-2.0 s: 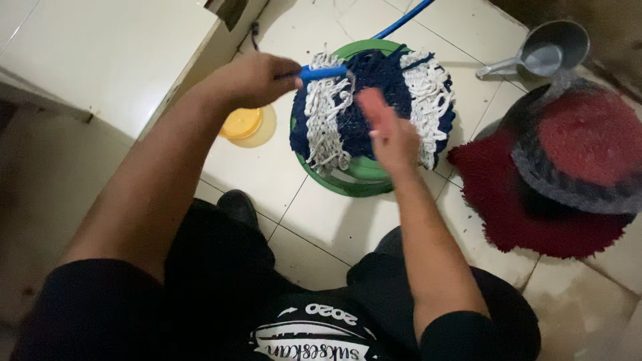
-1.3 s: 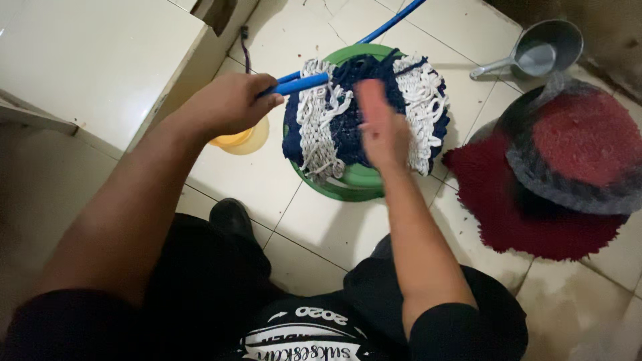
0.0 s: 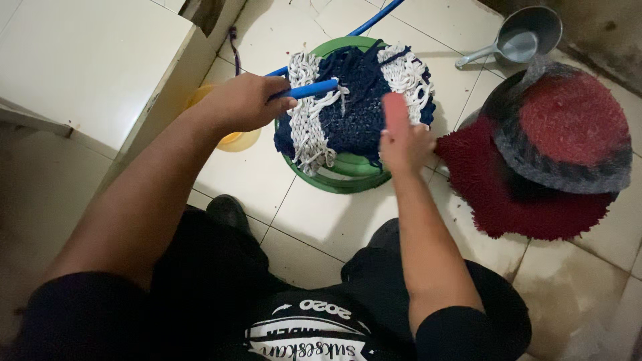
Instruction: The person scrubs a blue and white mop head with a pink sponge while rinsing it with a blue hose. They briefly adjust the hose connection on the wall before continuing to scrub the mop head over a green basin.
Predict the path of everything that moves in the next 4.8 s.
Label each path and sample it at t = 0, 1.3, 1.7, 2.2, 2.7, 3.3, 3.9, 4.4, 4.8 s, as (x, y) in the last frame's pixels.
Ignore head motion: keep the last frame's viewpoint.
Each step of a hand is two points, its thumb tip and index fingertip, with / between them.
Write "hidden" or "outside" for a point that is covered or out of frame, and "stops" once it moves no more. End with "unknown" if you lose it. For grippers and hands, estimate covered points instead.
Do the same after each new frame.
blue hose: (305, 90) (299, 90) (304, 91) (301, 90) (301, 91) (301, 93) (295, 89) (295, 88) (288, 87)
pink scrub brush: (396, 116) (401, 98) (299, 121) (340, 118) (405, 116) (392, 109) (373, 107) (302, 125) (371, 106)
left hand: (297, 102)/(284, 102) (287, 106)/(277, 101) (292, 107)/(279, 103) (290, 104)/(283, 98) (287, 107)/(279, 102) (288, 109)/(282, 100) (286, 105)/(269, 109) (287, 103)/(269, 103) (279, 103)/(259, 106)
right hand: (386, 134)/(401, 114) (387, 118)/(403, 99) (311, 141)/(315, 124) (342, 140)/(349, 129) (392, 133)/(410, 107) (383, 129)/(395, 107) (371, 130)/(381, 110) (313, 148)/(305, 130) (366, 129)/(376, 105)

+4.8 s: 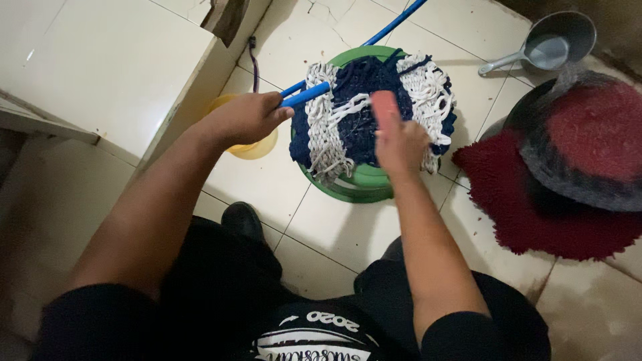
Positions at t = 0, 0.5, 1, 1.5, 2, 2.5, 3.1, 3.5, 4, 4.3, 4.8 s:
pink scrub brush: (386, 112) (409, 113) (356, 119) (303, 142) (385, 112) (421, 114) (325, 127) (356, 100) (400, 87) (313, 114) (353, 97)
right hand: (381, 135)/(391, 112) (396, 133)/(412, 110) (360, 142)/(362, 125) (318, 158)/(320, 142) (377, 135)/(392, 112) (409, 134)/(428, 112) (334, 146)/(336, 141) (353, 124)/(363, 101) (389, 109)/(403, 87) (323, 132)/(325, 106) (353, 123)/(360, 108)

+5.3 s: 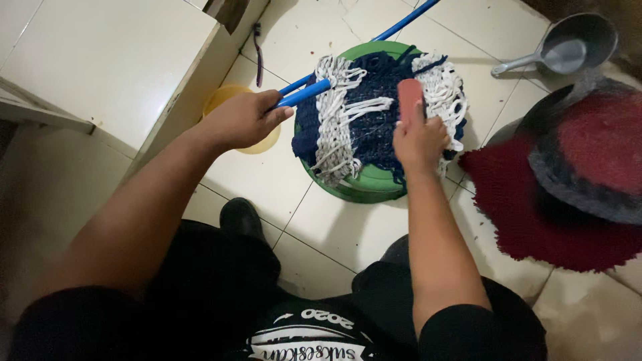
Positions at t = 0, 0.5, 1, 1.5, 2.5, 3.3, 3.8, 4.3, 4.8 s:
pink scrub brush: (410, 102) (359, 117) (304, 144) (350, 116) (363, 111) (394, 105) (326, 117) (344, 108) (409, 108)
right hand: (402, 123)/(418, 98) (360, 129)/(368, 139) (315, 164)/(311, 139) (353, 140)/(361, 131) (366, 137)/(372, 119) (386, 128)/(399, 102) (329, 135)/(330, 109) (342, 130)/(352, 122) (396, 125)/(418, 102)

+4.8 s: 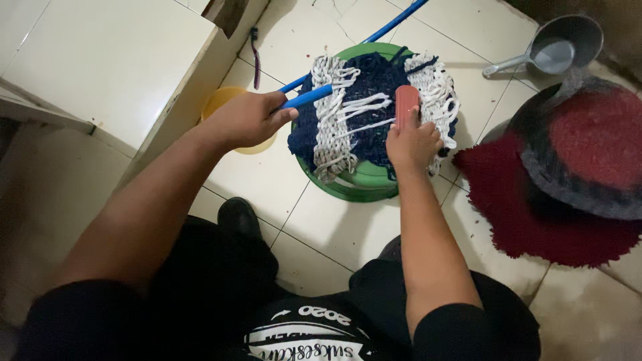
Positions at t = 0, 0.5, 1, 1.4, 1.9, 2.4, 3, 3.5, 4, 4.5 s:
blue hose: (304, 97) (306, 101) (304, 98) (305, 97) (311, 102) (324, 100) (350, 73) (355, 103) (342, 102) (335, 105)
pink scrub brush: (407, 108) (333, 117) (333, 116) (414, 109) (317, 129) (417, 116) (407, 124) (376, 129) (355, 121) (406, 112)
left hand: (297, 115)/(281, 115) (298, 117)/(279, 118) (295, 113)/(279, 113) (297, 114)/(278, 117) (302, 119)/(282, 120) (315, 115)/(295, 117) (339, 85)/(320, 81) (345, 119)/(325, 115) (333, 118)/(312, 123) (326, 119)/(307, 123)
right hand: (394, 126)/(416, 103) (340, 135)/(338, 113) (337, 139)/(345, 123) (403, 129)/(421, 109) (325, 150)/(324, 128) (405, 138)/(424, 115) (401, 144)/(413, 140) (384, 155)/(393, 125) (360, 147)/(366, 127) (398, 134)/(409, 109)

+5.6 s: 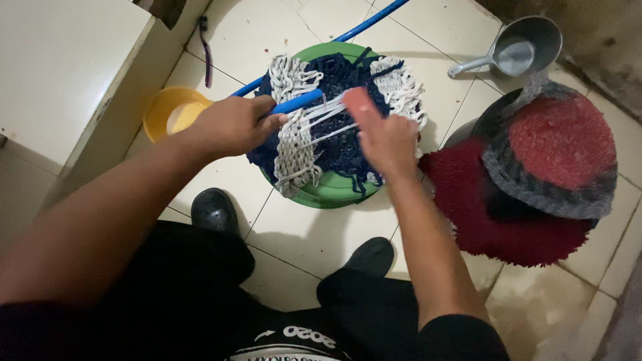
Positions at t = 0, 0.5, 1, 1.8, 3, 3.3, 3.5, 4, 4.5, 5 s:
pink scrub brush: (364, 110) (289, 149) (377, 107) (330, 113) (384, 102) (323, 117) (281, 149) (338, 113) (350, 111) (290, 135)
left hand: (283, 119)/(264, 123) (285, 123)/(268, 123) (289, 115)/(268, 119) (286, 115)/(267, 119) (278, 117)/(263, 114) (280, 117)/(268, 111) (282, 116)/(266, 109) (275, 114)/(260, 110) stops
right hand: (362, 136)/(365, 115) (299, 168)/(304, 151) (367, 129)/(377, 109) (332, 141)/(338, 111) (377, 124)/(388, 100) (328, 144)/(331, 118) (302, 166)/(296, 146) (339, 141)/(347, 115) (349, 136)/(356, 116) (304, 161)/(303, 137)

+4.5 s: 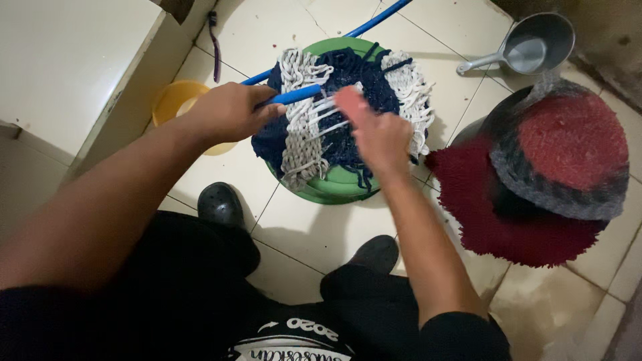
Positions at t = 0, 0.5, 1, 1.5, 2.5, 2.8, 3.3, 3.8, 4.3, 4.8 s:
blue hose: (293, 96) (292, 92) (278, 93) (274, 93) (277, 95) (279, 93) (276, 96) (276, 94) (279, 94) (281, 100)
pink scrub brush: (355, 108) (294, 131) (375, 91) (358, 92) (373, 97) (286, 133) (383, 96) (323, 111) (295, 127) (352, 102)
left hand: (281, 111)/(270, 108) (281, 106)/(265, 108) (269, 110)/(256, 105) (266, 111)/(254, 107) (267, 112)/(254, 111) (269, 111)/(252, 111) (268, 111)/(254, 112) (268, 110)/(254, 109) (268, 109)/(254, 111) (271, 114)/(253, 118)
right hand: (354, 133)/(361, 113) (309, 157)/(308, 133) (368, 112)/(379, 86) (354, 116)/(361, 98) (367, 119)/(380, 95) (307, 156)/(307, 141) (376, 117)/(386, 93) (331, 137)/(323, 113) (309, 154)/(308, 132) (347, 129)/(354, 103)

